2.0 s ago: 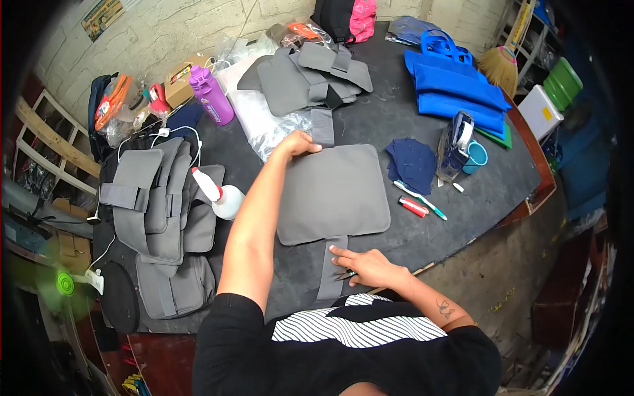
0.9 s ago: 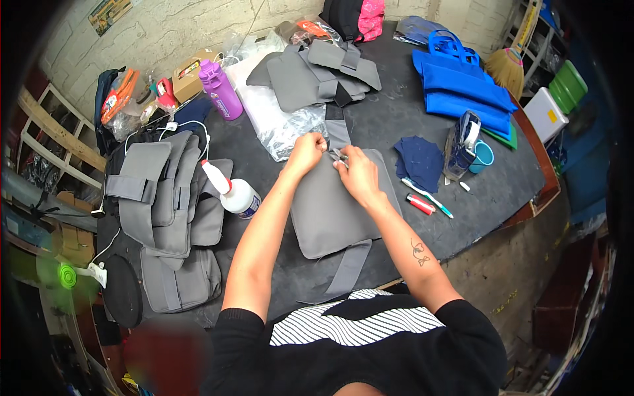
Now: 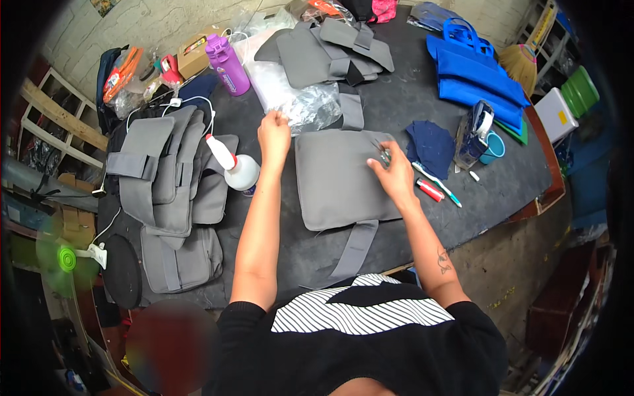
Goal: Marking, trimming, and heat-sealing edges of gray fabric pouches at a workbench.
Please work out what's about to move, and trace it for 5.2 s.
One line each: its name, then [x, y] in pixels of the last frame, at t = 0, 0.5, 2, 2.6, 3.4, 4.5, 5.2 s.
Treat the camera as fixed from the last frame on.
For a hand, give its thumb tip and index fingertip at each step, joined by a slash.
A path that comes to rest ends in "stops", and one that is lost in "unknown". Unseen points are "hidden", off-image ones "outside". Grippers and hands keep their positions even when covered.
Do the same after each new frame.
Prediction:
gray fabric pouch with strap: [349, 180] [349, 170] [353, 170] [353, 169] [352, 173] [353, 166] [354, 174]
green thread snips: [382, 153] [362, 170] [365, 220] [360, 219] [449, 181] stops
left hand: [283, 116]/[283, 120] [316, 159]/[312, 170] [345, 221]/[349, 212] [339, 218]/[340, 215] [244, 276]/[240, 272] [355, 260]/[371, 231] [359, 271]/[367, 264]
right hand: [371, 162]/[384, 147] [344, 189]/[365, 163] [368, 224]/[371, 215] [362, 221]/[364, 211] [419, 145]/[426, 138] [356, 58]/[360, 68] [393, 36]/[380, 58]

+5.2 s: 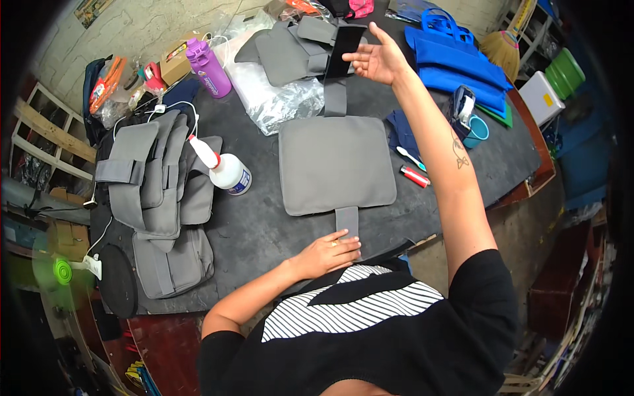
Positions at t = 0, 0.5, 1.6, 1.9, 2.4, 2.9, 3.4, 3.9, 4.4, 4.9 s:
gray fabric pouch with strap: [336, 164] [335, 165] [336, 162] [334, 163] [339, 154] [338, 144] [346, 146] stops
left hand: [349, 261]/[357, 254] [338, 179]/[330, 157] [334, 168]/[333, 155] [335, 167]/[337, 158] [338, 162]/[338, 138] [344, 186]/[346, 162] [344, 162]/[352, 150] [346, 163]/[350, 150] [342, 159]/[350, 150] [355, 171]/[352, 151]
right hand: [367, 27]/[355, 49] [356, 54]/[348, 59] [371, 105]/[357, 98] [359, 170]/[351, 154] [358, 173]/[354, 154] [361, 152]/[361, 135] [357, 161]/[357, 136] stops

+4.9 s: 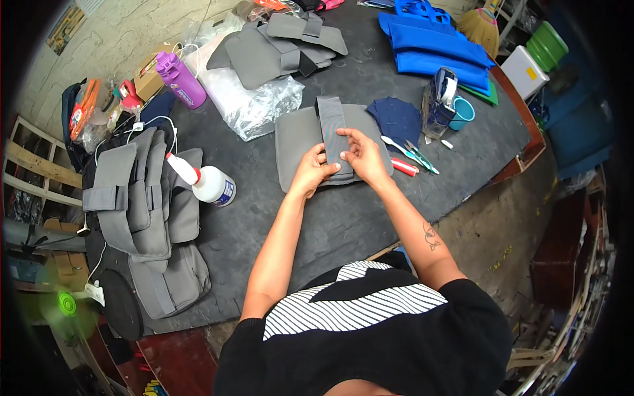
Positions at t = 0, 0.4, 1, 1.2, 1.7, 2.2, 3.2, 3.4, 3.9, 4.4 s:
gray fabric pouch with strap: [331, 145] [329, 137] [327, 137] [328, 136] [328, 136] [327, 137] [326, 134] [327, 134] [323, 133] [319, 130]
red lighter: [404, 167] [399, 162] [372, 172] [366, 173] [364, 169] [361, 175] [378, 162] [369, 171] [343, 178] [347, 181]
left hand: [340, 167]/[335, 147] [338, 154]/[330, 136] [339, 155]/[328, 136] [339, 154]/[329, 135] [340, 153]/[331, 135] [340, 154]/[329, 136] [338, 154]/[327, 136] [339, 154]/[326, 136] [335, 155]/[323, 136] [329, 151]/[307, 132]
right hand: [342, 157]/[340, 135] [401, 148]/[402, 143] [363, 172]/[374, 167] [356, 175]/[369, 169] [359, 170]/[370, 165] [356, 176]/[366, 170] [366, 165]/[378, 160] [353, 174]/[366, 165] [337, 180]/[346, 175] [335, 191]/[346, 179]

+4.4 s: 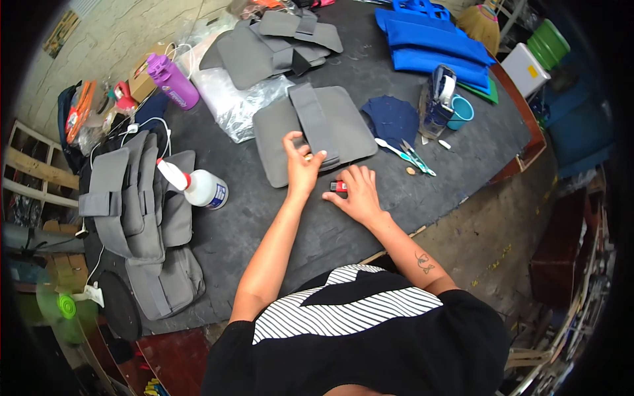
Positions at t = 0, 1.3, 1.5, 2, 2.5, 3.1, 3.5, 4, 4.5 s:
gray fabric pouch with strap: [314, 132] [314, 126] [313, 125] [314, 126] [312, 126] [312, 127] [316, 137] [313, 150] [319, 154]
green thread snips: [413, 153] [351, 162] [350, 162] [354, 162] [331, 170] [349, 168] [378, 162] [385, 181] [385, 181]
left hand: [324, 153]/[301, 134] [317, 144]/[322, 129] [317, 145]/[321, 129] [315, 141]/[320, 130] [306, 130]/[320, 130] [306, 131]/[318, 130] [321, 151]/[307, 138] [308, 142]/[309, 131] [314, 148]/[312, 143]
right hand: [330, 194]/[342, 181] [350, 164]/[357, 158] [351, 163]/[357, 159] [352, 162]/[358, 158] [336, 168]/[342, 163] [349, 161]/[356, 156] [370, 148]/[378, 136] [334, 143]/[331, 130] [331, 141]/[341, 140]

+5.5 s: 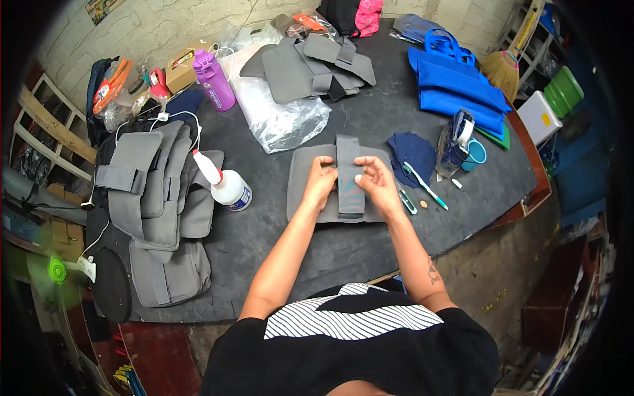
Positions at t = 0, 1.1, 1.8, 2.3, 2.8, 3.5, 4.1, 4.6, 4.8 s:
gray fabric pouch with strap: [343, 183] [349, 187] [351, 187] [351, 192] [352, 193] [358, 188] stops
left hand: [339, 170]/[335, 166] [350, 177]/[345, 171] [347, 169]/[349, 159] [349, 165]/[348, 148] [348, 176]/[343, 168] [355, 177]/[353, 169] [353, 168]/[356, 157] stops
right hand: [355, 180]/[356, 159] [357, 170]/[364, 156] [364, 174]/[367, 143] [365, 182]/[367, 153] [362, 176]/[367, 148] [367, 171]/[374, 142] [366, 170]/[371, 149] stops

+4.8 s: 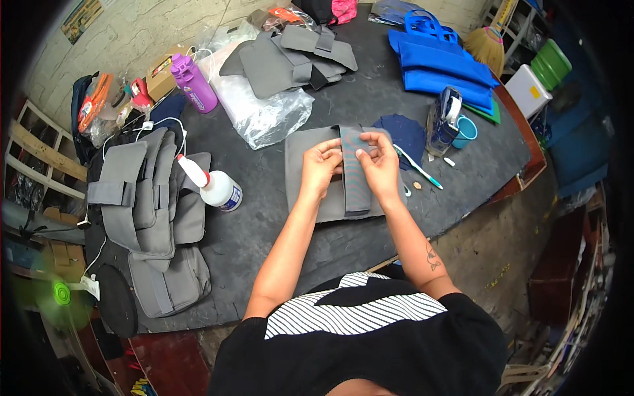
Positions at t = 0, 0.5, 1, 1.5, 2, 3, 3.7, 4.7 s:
gray fabric pouch with strap: [345, 174] [340, 176] [336, 168] [331, 173] [325, 155] [315, 127] [314, 127] [321, 126]
green thread snips: [406, 190] [406, 190] [406, 190] [406, 190] [406, 190] [402, 173] [356, 104] [387, 99]
left hand: [343, 152]/[344, 141] [340, 152]/[339, 139] [333, 142]/[333, 127] [317, 124]/[319, 123] [318, 124]/[301, 106] [299, 92]/[297, 88] [308, 94]/[295, 87] [305, 105]/[294, 92]
right hand: [360, 153]/[363, 137] [358, 153]/[365, 140] [353, 160]/[353, 147] [345, 189]/[342, 172] [340, 181]/[341, 166] [383, 170]/[388, 161] [352, 108]/[357, 97] [364, 100]/[380, 89]

